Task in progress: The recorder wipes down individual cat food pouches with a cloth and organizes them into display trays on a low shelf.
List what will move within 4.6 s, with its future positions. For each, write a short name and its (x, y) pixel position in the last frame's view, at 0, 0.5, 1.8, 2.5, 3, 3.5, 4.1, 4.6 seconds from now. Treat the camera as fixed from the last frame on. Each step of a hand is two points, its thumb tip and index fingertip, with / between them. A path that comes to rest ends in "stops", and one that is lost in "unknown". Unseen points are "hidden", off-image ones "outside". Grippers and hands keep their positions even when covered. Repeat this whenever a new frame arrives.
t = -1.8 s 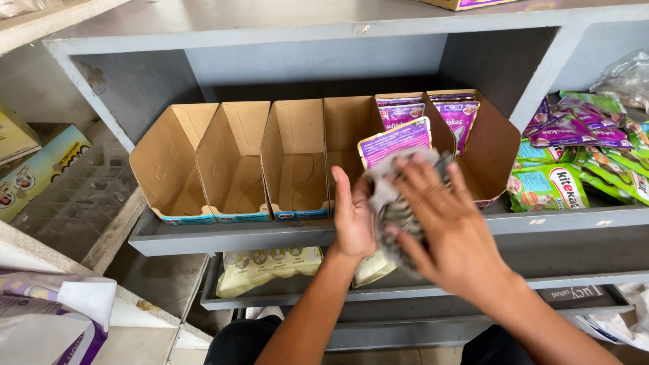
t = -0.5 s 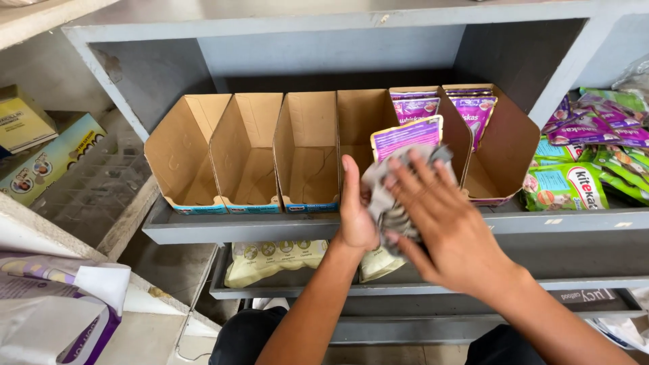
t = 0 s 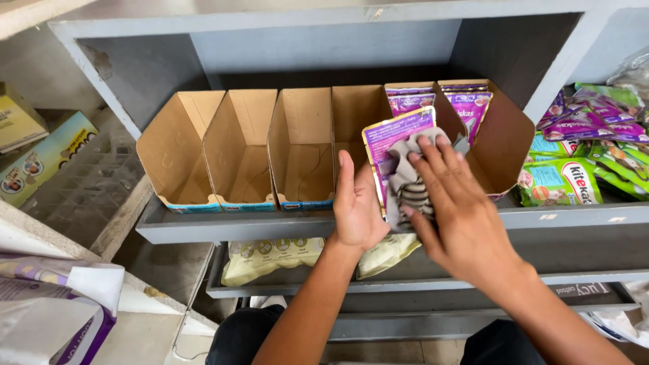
grey and black striped cloth: (416, 182) (420, 207) (406, 198) (395, 208) (394, 206) (409, 189) (414, 201) (405, 209)
purple Whiskas pouch: (405, 162) (410, 163) (397, 156) (403, 157) (383, 147) (392, 157) (374, 147) (380, 147)
left hand: (339, 156)/(402, 142) (344, 159)/(401, 163) (327, 152)/(393, 121) (333, 154)/(396, 120) (327, 146)/(373, 102) (332, 152)/(393, 124) (342, 145)/(371, 109) (346, 146)/(367, 107)
right hand: (402, 216)/(409, 160) (414, 229)/(409, 171) (395, 229)/(398, 172) (390, 245)/(386, 187) (390, 242)/(391, 184) (400, 227)/(399, 171) (402, 242)/(401, 187) (407, 249)/(398, 196)

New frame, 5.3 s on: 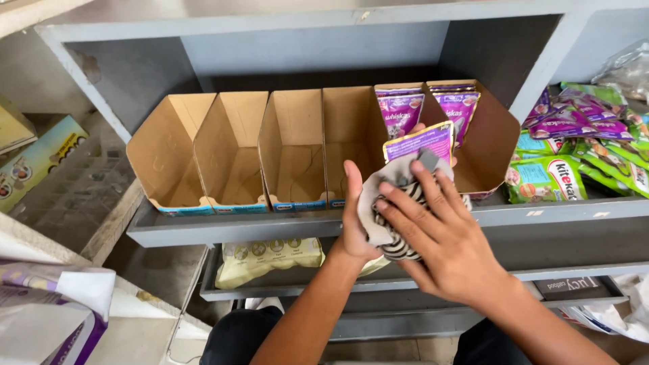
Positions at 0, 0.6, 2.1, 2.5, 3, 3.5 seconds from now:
grey and black striped cloth: (401, 211) (476, 231) (492, 202) (497, 202) (490, 205) (491, 209)
purple Whiskas pouch: (420, 164) (466, 176) (480, 93) (456, 123) (457, 118) (444, 125)
left hand: (346, 163)/(422, 137) (442, 206)/(438, 135) (464, 88)/(475, 66) (437, 110)/(445, 105) (470, 131)/(471, 128) (464, 166)/(457, 141)
right hand: (403, 245)/(394, 192) (451, 229)/(455, 216) (484, 208)/(494, 183) (487, 208)/(497, 185) (476, 217)/(489, 189) (479, 220)/(488, 193)

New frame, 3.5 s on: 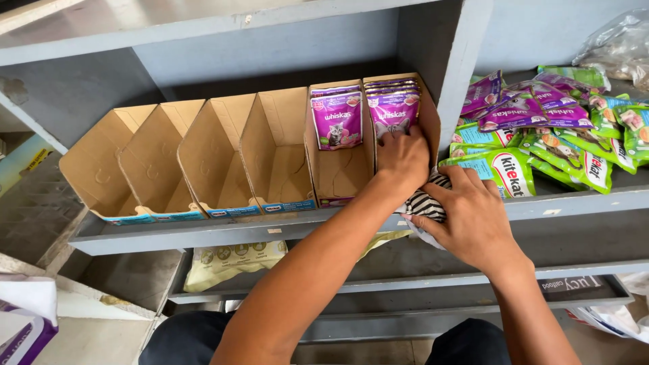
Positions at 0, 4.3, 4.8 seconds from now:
purple Whiskas pouch: hidden (511, 118) (550, 88)
left hand: (416, 161)/(410, 136) (502, 121)/(521, 83) (537, 112)/(544, 73)

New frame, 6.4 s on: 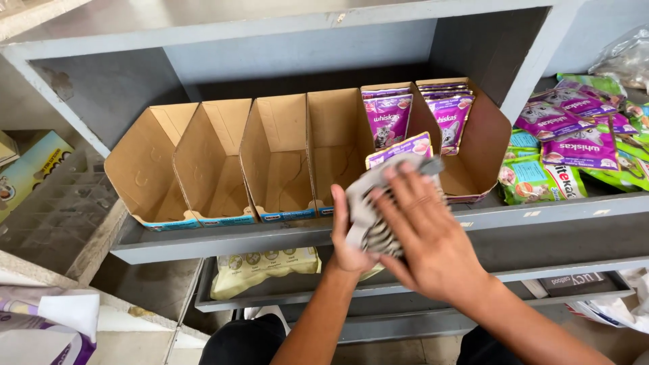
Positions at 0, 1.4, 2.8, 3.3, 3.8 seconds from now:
grey and black striped cloth: (385, 208) (388, 197) (394, 209) (419, 198) (423, 196)
purple Whiskas pouch: (404, 177) (407, 171) (394, 177) (411, 191) (413, 196)
left hand: (333, 192)/(384, 176) (331, 186)/(388, 170) (320, 190)/(386, 173) (346, 190)/(405, 167) (351, 191)/(423, 175)
right hand: (376, 248)/(379, 187) (373, 234)/(379, 176) (384, 243)/(392, 183) (404, 230)/(415, 170) (406, 227)/(420, 169)

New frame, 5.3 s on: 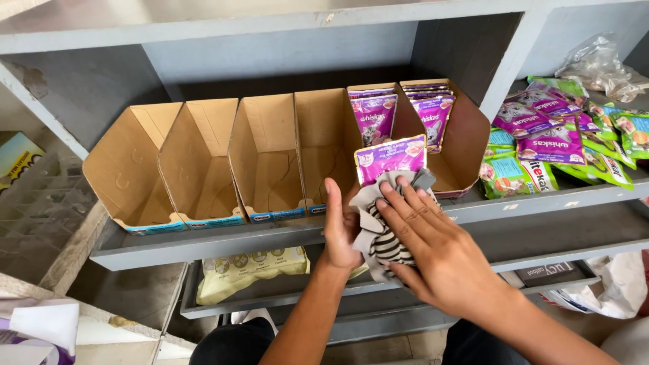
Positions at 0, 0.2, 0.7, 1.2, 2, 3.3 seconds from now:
grey and black striped cloth: (387, 228) (395, 212) (406, 204) (394, 222) (374, 223) (376, 227)
purple Whiskas pouch: (393, 179) (395, 180) (395, 188) (394, 181) (390, 178) (375, 173)
left hand: (326, 187)/(384, 177) (324, 187)/(390, 169) (326, 187)/(394, 166) (325, 185)/(392, 164) (316, 188)/(376, 181) (342, 179)/(376, 167)
right hand: (388, 254)/(389, 192) (388, 252)/(391, 191) (391, 241)/(400, 183) (389, 239)/(390, 180) (380, 252)/(367, 192) (377, 265)/(368, 206)

